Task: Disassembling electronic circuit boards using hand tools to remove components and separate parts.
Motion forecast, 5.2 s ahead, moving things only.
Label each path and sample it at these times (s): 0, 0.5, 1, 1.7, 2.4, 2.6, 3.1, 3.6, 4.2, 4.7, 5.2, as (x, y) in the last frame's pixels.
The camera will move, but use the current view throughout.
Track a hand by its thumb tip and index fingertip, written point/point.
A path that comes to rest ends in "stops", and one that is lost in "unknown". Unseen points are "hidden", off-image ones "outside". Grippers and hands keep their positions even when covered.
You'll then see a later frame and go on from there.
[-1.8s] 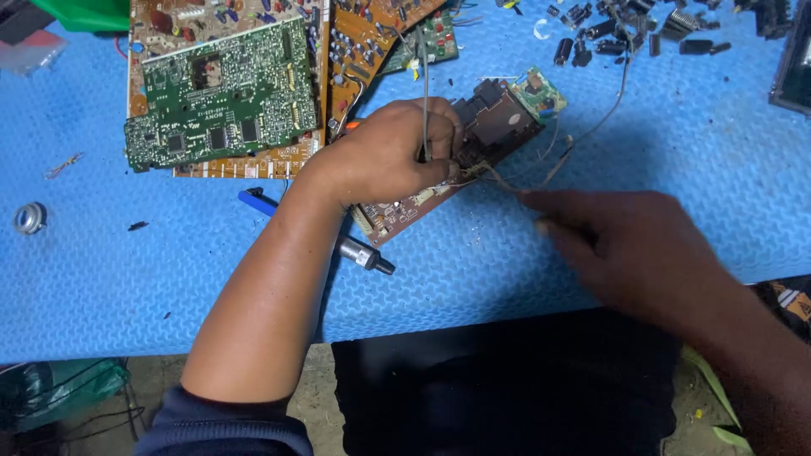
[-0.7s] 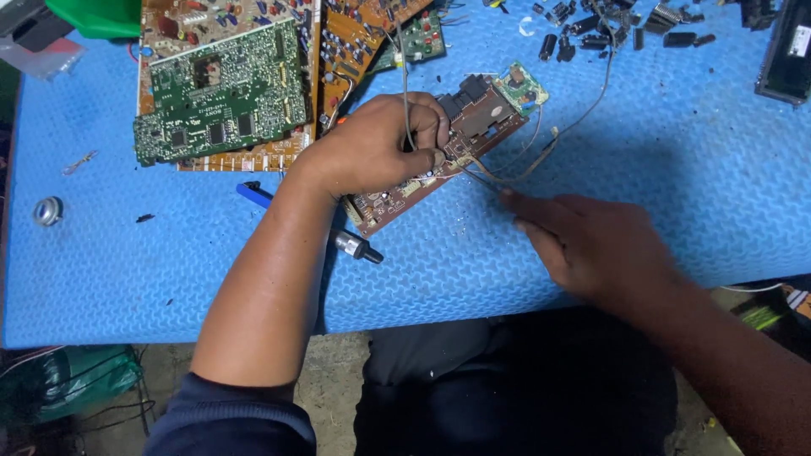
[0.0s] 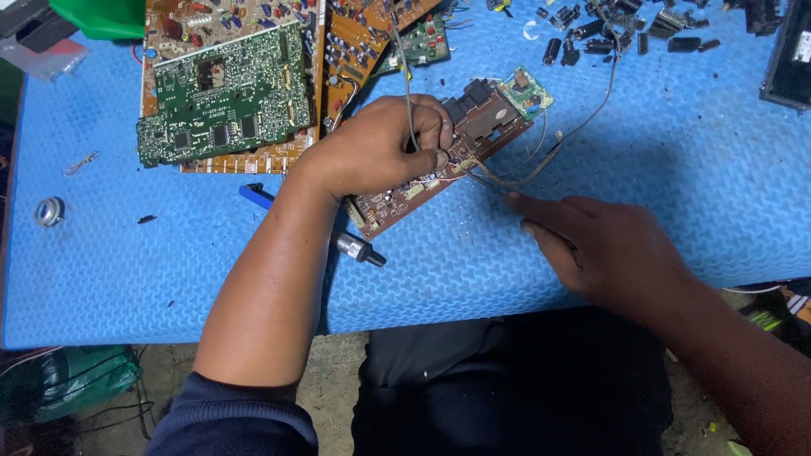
screwdriver with black and yellow handle: (517, 209) (522, 210) (523, 204) (512, 199) (504, 208) (501, 212) (500, 216) (500, 214) (512, 208) (518, 200) (522, 198)
left hand: (441, 160)/(410, 158) (439, 159)/(410, 156) (442, 160)/(412, 161) (441, 160)/(412, 157) (438, 159)/(414, 157) (434, 160)/(414, 157) (440, 161)/(416, 156) (437, 159)/(432, 159) stops
right hand: (534, 237)/(513, 200) (535, 238)/(515, 205) (534, 226)/(514, 199) (523, 223)/(498, 191) (517, 241)/(501, 205) (512, 242)/(501, 208) (506, 244)/(497, 210) (513, 244)/(492, 218) (509, 224)/(499, 205) (529, 202)/(508, 189) (522, 209)/(508, 191)

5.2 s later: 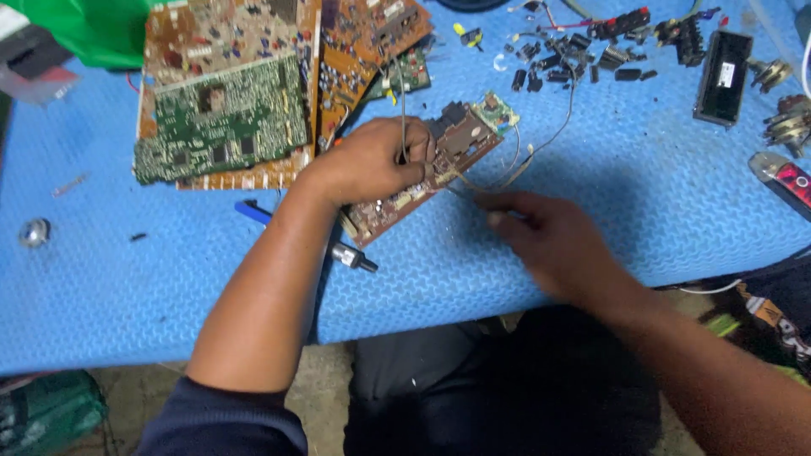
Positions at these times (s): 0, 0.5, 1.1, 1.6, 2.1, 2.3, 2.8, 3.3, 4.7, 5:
long brown circuit board: (433, 171) (431, 170) (430, 174) (436, 178) (431, 179) (418, 179) (410, 177) (411, 175) (434, 168) (428, 171)
screwdriver with black and yellow handle: (497, 209) (492, 217) (476, 216) (480, 214) (485, 220) (528, 211) (465, 148) (453, 117) (480, 114) (427, 126)
gray cable: (403, 111) (405, 116) (413, 103) (444, 86) (425, 96) (408, 94) (394, 80) (434, 55) hidden (403, 110)
left hand: (420, 171)/(414, 171) (430, 160)/(403, 167) (426, 168)/(421, 171) (441, 169)/(422, 160) (439, 163)/(414, 164) (438, 161)/(398, 163) (394, 121)/(405, 130) (418, 149)/(417, 75) (460, 190)/(433, 110) (451, 185)/(448, 118)
right hand: (497, 218)/(484, 203) (500, 234)/(485, 208) (512, 253)/(474, 212) (491, 220)/(478, 208) (491, 236)/(483, 209) (539, 223)/(523, 210) (429, 161)/(429, 155) (430, 129)/(423, 138) (442, 126)/(440, 136) (404, 139)/(403, 138)

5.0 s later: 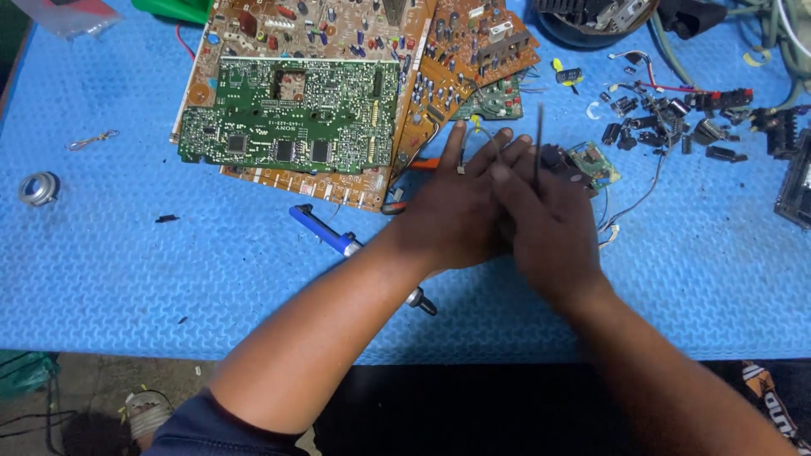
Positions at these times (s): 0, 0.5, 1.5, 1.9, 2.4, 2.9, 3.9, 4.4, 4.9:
long brown circuit board: (513, 213) (516, 218) (524, 215) (521, 213) (518, 185) (517, 202) (586, 191) (514, 116) (426, 52)
screwdriver with black and yellow handle: (537, 171) (561, 178) (577, 134) (603, 146) (620, 211) (604, 212) (704, 179) (645, 137) (579, 195)
gray cable: (492, 139) (507, 131) (540, 113) (549, 86) (520, 107) (527, 118) (576, 105) (490, 60) outside
left hand: (525, 228)/(541, 159) (533, 238)/(535, 158) (538, 245)/(540, 154) (539, 223)/(560, 191) (525, 148)/(530, 155) (535, 166)/(537, 179) (557, 167)/(512, 172) (504, 111)/(505, 77) (415, 55)/(400, 7)
right hand: (505, 178)/(506, 178) (517, 211)/(519, 217) (542, 143)/(526, 176) (559, 147)/(570, 173) (573, 209)/(593, 171) (556, 208)/(572, 155) (607, 218)/(628, 155) (623, 156)/(632, 120) (572, 217)/(569, 181)

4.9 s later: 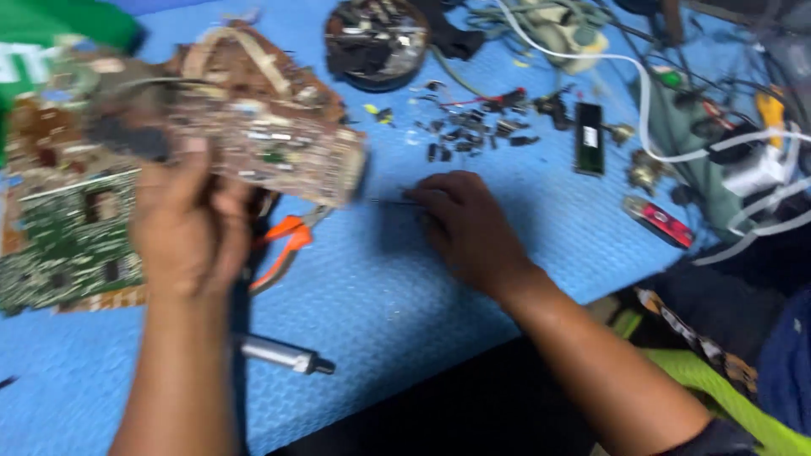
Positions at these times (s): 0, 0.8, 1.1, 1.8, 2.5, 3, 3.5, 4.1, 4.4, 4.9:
long brown circuit board: (222, 133) (98, 122) (224, 140) (235, 147) (258, 140) (287, 139) (291, 145) (309, 153) (300, 158) (320, 178)
screwdriver with black and yellow handle: (416, 206) (409, 234) stops
orange-handled pliers: (291, 236) (291, 236) (291, 236) (388, 184) (387, 126) (362, 129) (343, 138) (363, 125) (385, 135) (421, 163)
blue and silver desoldering pump: (247, 346) (311, 299) (301, 299) stops
gray cable: (146, 85) (118, 76) (107, 72) (136, 89) (174, 98) (208, 109) (218, 109) (244, 124) (249, 159) (256, 150)
left hand: (206, 141)/(182, 102) (39, 141)/(29, 119) (195, 153)/(174, 106) (217, 151)/(199, 106) (233, 148)/(220, 104) (253, 154)/(226, 146) (262, 158)/(235, 137) (288, 169)/(248, 152) (303, 176)/(329, 160) (317, 185)/(328, 165)
right hand: (426, 225)/(408, 196) (405, 290)/(373, 258) (366, 230)/(345, 198) (414, 158)/(416, 141) (417, 147)/(408, 77) (384, 141)/(376, 90) (387, 144)/(353, 87) (383, 147)/(354, 93) (404, 151)/(368, 105) (433, 173)/(382, 132)

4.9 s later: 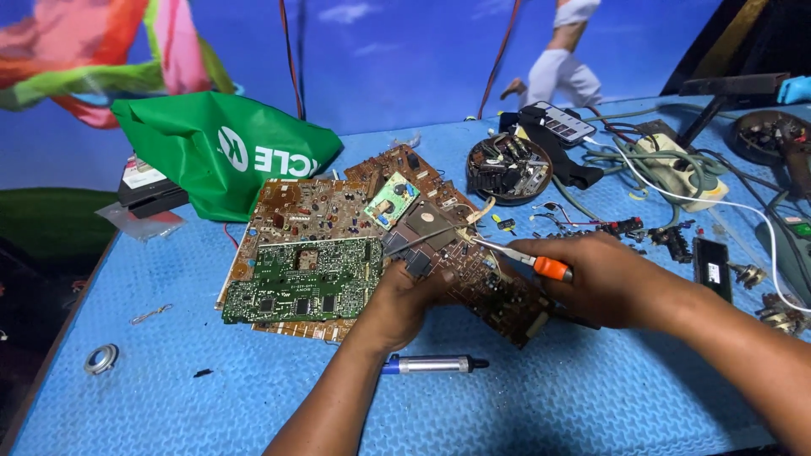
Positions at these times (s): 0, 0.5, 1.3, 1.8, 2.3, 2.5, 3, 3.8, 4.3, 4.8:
long brown circuit board: (463, 263) (462, 260) (463, 275) (475, 286) (453, 271) (451, 273) (438, 275) (446, 290) (438, 314) (438, 274)
orange-handled pliers: (545, 266) (542, 244) (549, 286) (552, 292) (552, 272) (556, 276) (540, 321) (540, 334) stops
gray cable: (423, 237) (420, 226) (428, 240) (438, 246) (388, 222) (421, 202) (425, 218) (472, 247) (596, 61) hidden
left hand: (460, 268)/(469, 256) (456, 269)/(463, 246) (450, 288)/(467, 258) (454, 292)/(470, 275) (440, 266)/(451, 245) (444, 256)/(452, 241) (431, 240)/(433, 227) (448, 257)/(459, 243) (451, 291)/(464, 285) (431, 255)/(441, 226)
right hand: (545, 277)/(505, 238) (515, 260)/(512, 217) (550, 320)/(547, 321) (544, 327)/(543, 325) (540, 298)/(556, 305) (546, 298)/(519, 265) (543, 330)/(508, 296) (489, 243)/(489, 237) (590, 92)/(598, 109) (593, 233)/(617, 232)

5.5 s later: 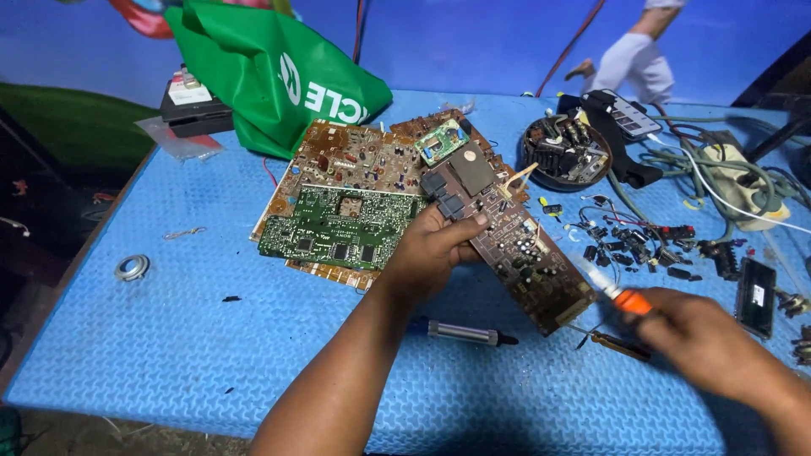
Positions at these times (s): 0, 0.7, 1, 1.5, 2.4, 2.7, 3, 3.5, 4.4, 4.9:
long brown circuit board: (501, 228) (520, 232) (521, 230) (520, 233) (495, 229) (499, 231) (513, 239) (522, 242) stops
orange-handled pliers: (630, 301) (607, 240) (600, 235) (610, 233) (626, 277) (632, 267) (620, 257) (604, 242) stops
left hand: (483, 220)/(486, 197) (507, 239)/(511, 218) (511, 240)/(517, 224) (515, 246)/(528, 228) (480, 234)/(486, 209) (479, 231)/(482, 209) (495, 238)/(498, 213) (515, 245)/(524, 222) (522, 249)/(529, 223) (524, 248)/(531, 222)
right hand: (639, 319)/(618, 303) (603, 260)/(590, 205) (602, 256)/(586, 205) (603, 255)/(584, 204) (605, 303)/(593, 284) (614, 286)/(598, 239) (613, 274)/(598, 226) (605, 253)/(583, 212) (592, 255)/(578, 207) (598, 255)/(582, 202)

